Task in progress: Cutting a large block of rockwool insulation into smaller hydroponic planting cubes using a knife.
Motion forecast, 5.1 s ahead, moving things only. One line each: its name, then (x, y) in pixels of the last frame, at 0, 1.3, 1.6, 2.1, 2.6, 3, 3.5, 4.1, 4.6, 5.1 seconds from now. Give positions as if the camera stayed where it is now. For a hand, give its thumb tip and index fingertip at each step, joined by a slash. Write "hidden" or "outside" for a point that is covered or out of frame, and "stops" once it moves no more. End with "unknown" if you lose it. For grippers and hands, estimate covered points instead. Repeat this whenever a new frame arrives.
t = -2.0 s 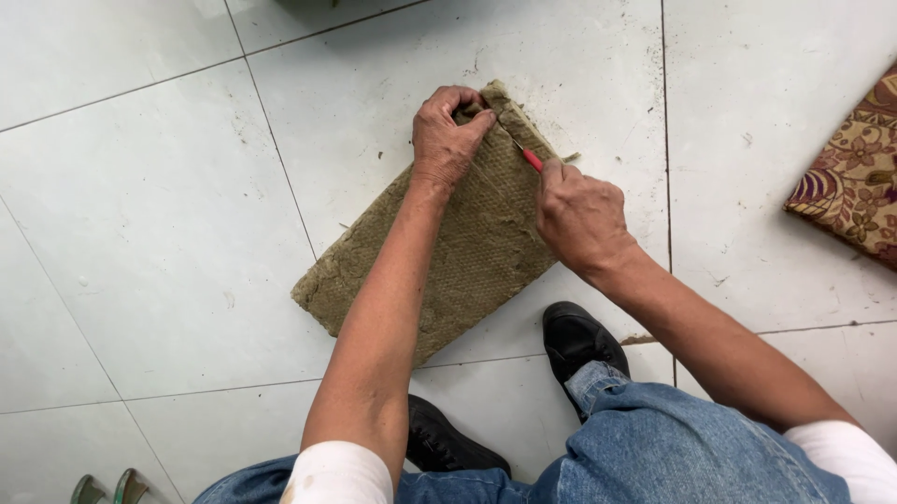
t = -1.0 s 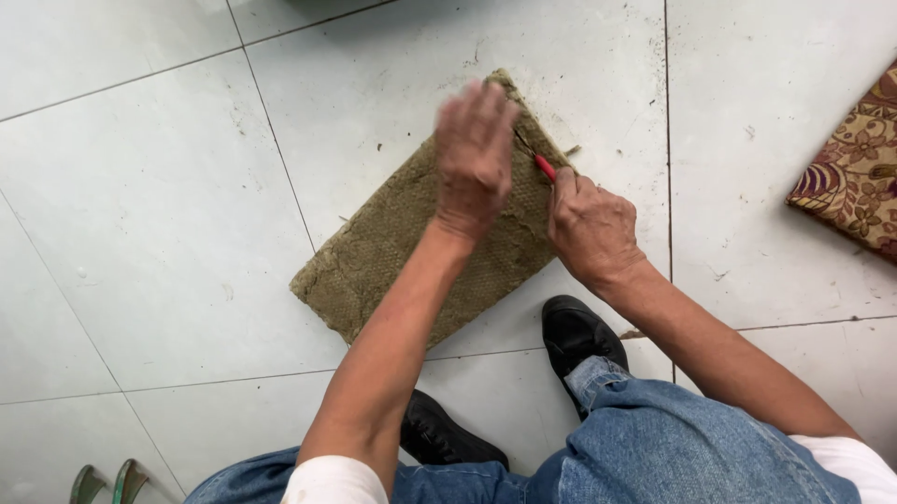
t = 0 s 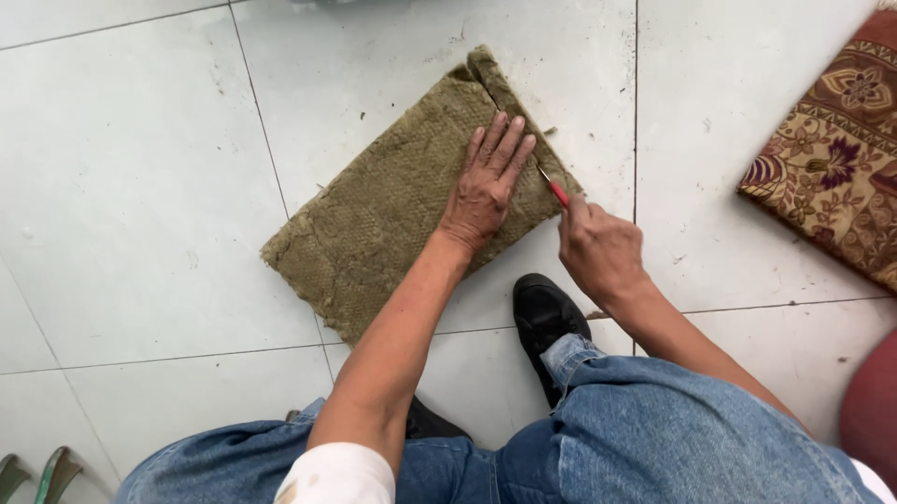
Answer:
red-handled knife: (555, 188) (577, 229) (573, 217) (615, 144) (543, 87) (533, 84) (527, 91) (531, 89) (516, 77) (531, 87)
large rockwool slab: (413, 203) (419, 207) (414, 206) (329, 223) (321, 214) stops
long rockwool strip: hidden (524, 129) (527, 124) (547, 102) (522, 122) (518, 125) (529, 116) stops
left hand: (497, 178)/(531, 139) (557, 219)/(552, 155) (535, 230)/(558, 155) (477, 223)/(467, 172) (502, 73)/(473, 49) (497, 75)/(466, 55) (501, 71)/(462, 61) (505, 71)/(474, 64) (504, 70)/(481, 59) (505, 72)/(469, 44)
right hand: (566, 216)/(576, 217) (584, 251)/(593, 256) (579, 237)/(589, 241) (616, 165)/(616, 169) (550, 116)/(548, 108) (542, 113)/(546, 90) (537, 120)/(543, 90) (543, 115)/(550, 93) (532, 103)/(538, 98) (544, 117)/(551, 98)

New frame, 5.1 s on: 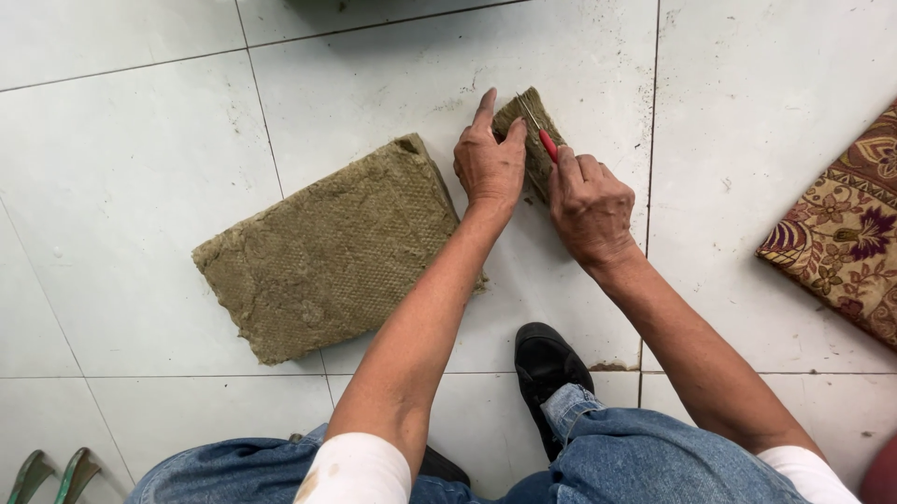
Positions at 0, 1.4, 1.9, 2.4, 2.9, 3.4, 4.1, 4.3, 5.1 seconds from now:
red-handled knife: (547, 140) (556, 153) (564, 163) (574, 177) (585, 193) (601, 223) (622, 241) (665, 260) (525, 139)
left hand: (522, 122)/(489, 92) (533, 157)/(544, 109) (533, 161)/(548, 121) (547, 176)/(555, 137) (535, 193)/(568, 153) (540, 211)/(573, 170) (544, 219)/(583, 178) (528, 185)/(545, 149) (507, 124)/(496, 107)
right hand: (558, 169)/(565, 152) (571, 179)/(573, 175) (580, 191)/(584, 187) (588, 202)/(596, 199) (597, 214)/(604, 205) (612, 239)/(620, 236) (634, 262)/(642, 262) (661, 274)/(666, 274) (538, 160)/(548, 163)

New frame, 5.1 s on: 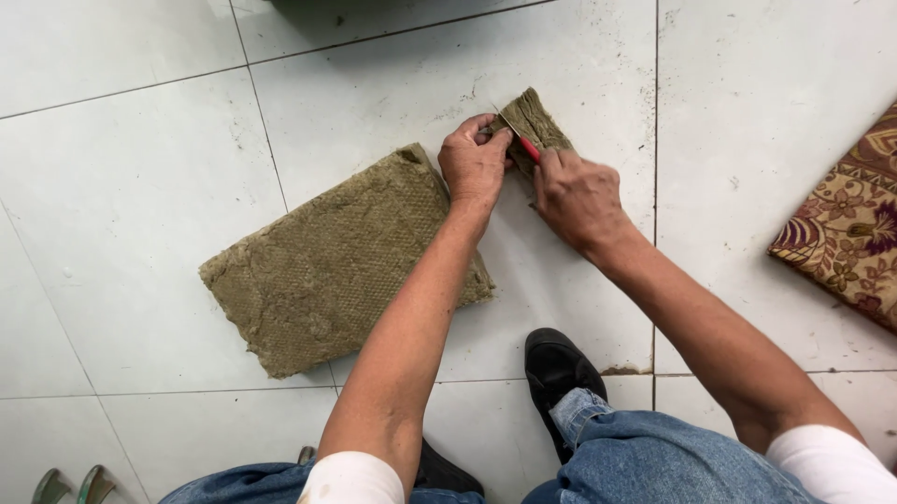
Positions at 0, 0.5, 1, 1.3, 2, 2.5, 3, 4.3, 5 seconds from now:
red-handled knife: (526, 144) (529, 151) (532, 159) (553, 185) (565, 198) (581, 213) (579, 212) (594, 227) (614, 248)
left hand: (507, 129)/(495, 113) (511, 140)/(482, 121) (515, 149)/(503, 146) (520, 155)/(509, 157) (540, 176)/(529, 182) (550, 187)/(539, 190) (550, 189)/(543, 195) (571, 210)/(562, 217) (568, 212)/(560, 213)
right hand: (540, 165)/(550, 168) (542, 169)/(552, 172) (554, 187)/(560, 185) (573, 208)/(582, 215) (588, 220)/(596, 229) (600, 236)/(610, 239) (600, 229)/(603, 232) (613, 249)/(622, 255) (628, 269)/(638, 274)

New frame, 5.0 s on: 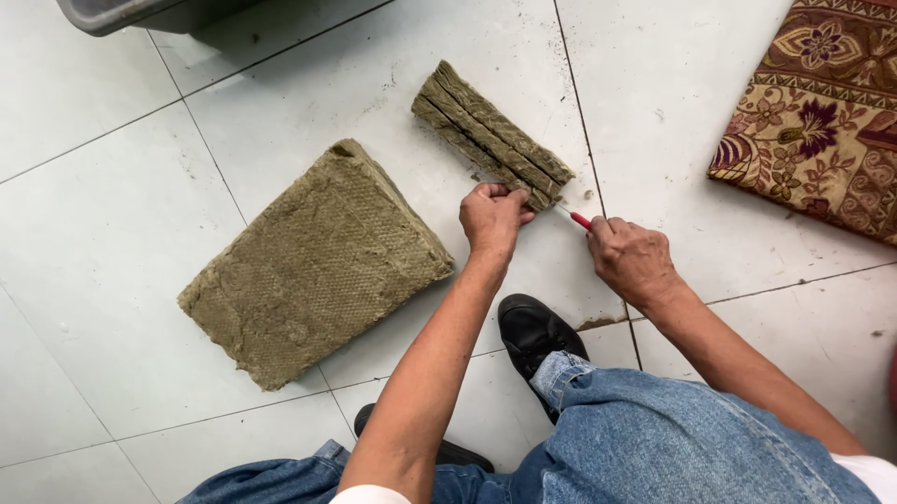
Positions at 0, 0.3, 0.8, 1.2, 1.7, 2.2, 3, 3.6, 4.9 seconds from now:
red-handled knife: (576, 217) (561, 208) (576, 216) (636, 208) (535, 146) (530, 148) (527, 144) (547, 158) (530, 159)
long rockwool strip: (492, 136) (491, 139) (487, 134) (485, 136) (476, 162) stops
left hand: (523, 191)/(515, 193) (520, 185)/(514, 191) (521, 176)/(507, 186) (543, 150)/(448, 123) (516, 179)/(462, 113) (521, 155)/(485, 114) (519, 152)/(489, 121) (516, 151)/(490, 130) (515, 162)/(488, 129)
right hand: (593, 236)/(604, 239) (577, 227)/(589, 234) (593, 231)/(604, 239) (634, 230)/(641, 233) (550, 166)/(559, 163) (544, 165)/(555, 166) (545, 162)/(555, 167) (565, 177)/(573, 182) (545, 179)/(558, 182)

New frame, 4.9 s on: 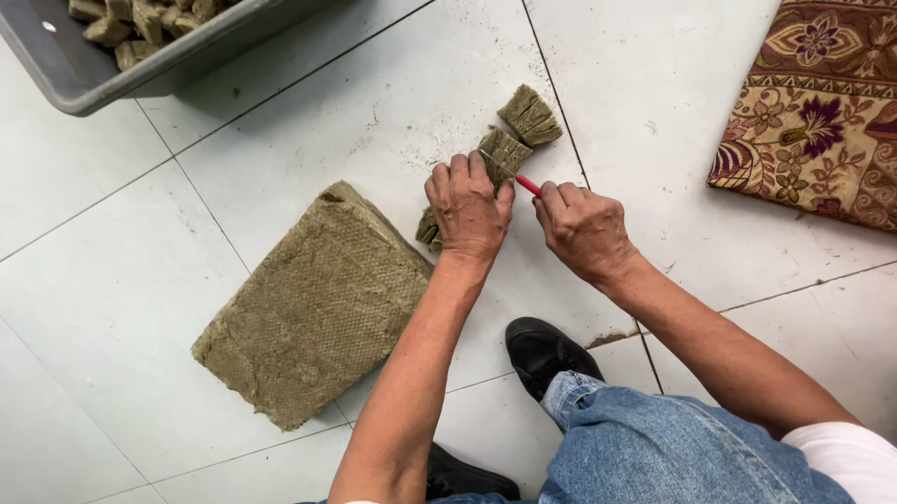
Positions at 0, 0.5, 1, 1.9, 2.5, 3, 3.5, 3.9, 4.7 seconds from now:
red-handled knife: (523, 182) (514, 176) (532, 191) (526, 190) (514, 183) (501, 198) (502, 195) (494, 189) (511, 198)
long rockwool strip: (472, 192) (471, 193) (470, 195) (455, 211) (460, 189) (460, 197) (463, 194) (462, 195) (452, 207)
small rockwool chunk: hidden hidden (503, 153) (494, 152) (480, 109) stops
left hand: (509, 184)/(478, 155) (507, 182)/(479, 161) (504, 183)/(478, 160) (493, 185)/(464, 164) (496, 198)/(448, 156) (486, 199)/(455, 172) (489, 201)/(463, 179) (490, 199)/(464, 183) (489, 198)/(461, 173)
right hand: (539, 200)/(553, 202) (547, 196)/(549, 198) (554, 203)/(562, 209) (559, 208)/(560, 208) (531, 203)/(545, 207) (518, 212)/(534, 215) (520, 214)/(536, 218) (531, 212)/(533, 210) (540, 216)/(546, 219)

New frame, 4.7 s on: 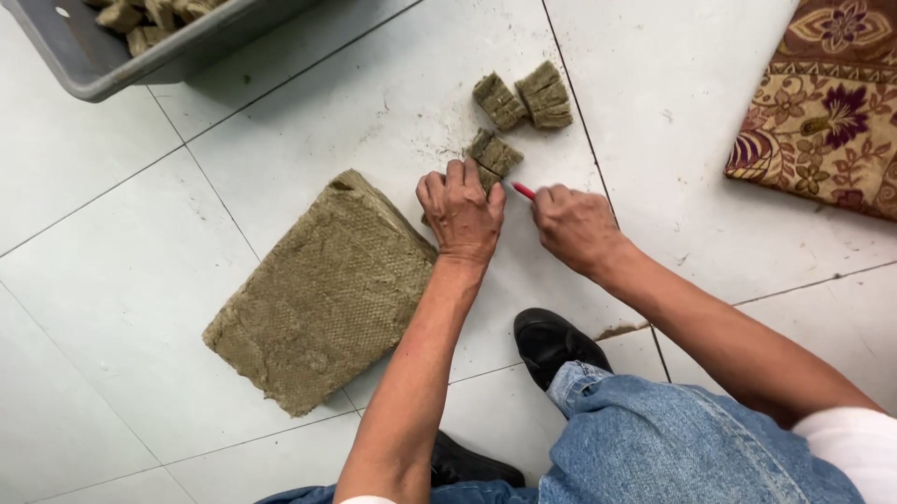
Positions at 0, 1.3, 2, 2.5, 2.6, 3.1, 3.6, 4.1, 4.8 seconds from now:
red-handled knife: (520, 189) (501, 191) (578, 135) (547, 121) (546, 142) (508, 181) (504, 179) (510, 189) (516, 194)
long rockwool strip: (461, 197) (475, 182) (480, 180) (477, 177) (476, 178) (475, 177) (475, 175) (475, 182) (475, 190)
left hand: (498, 189)/(471, 163) (491, 206)/(456, 168) (492, 213)/(445, 164) (484, 213)/(445, 168) (487, 213)/(443, 167) (434, 148)/(424, 143) (479, 214)/(444, 176) (493, 195)/(462, 165) (494, 193)/(467, 173)
right hand: (549, 208)/(555, 211) (519, 207)/(535, 210) (588, 156)/(601, 161) (557, 147)/(573, 153) (556, 162)/(571, 167) (522, 199)/(537, 199) (519, 198)/(535, 199) (523, 207)/(540, 209) (539, 211)/(545, 211)

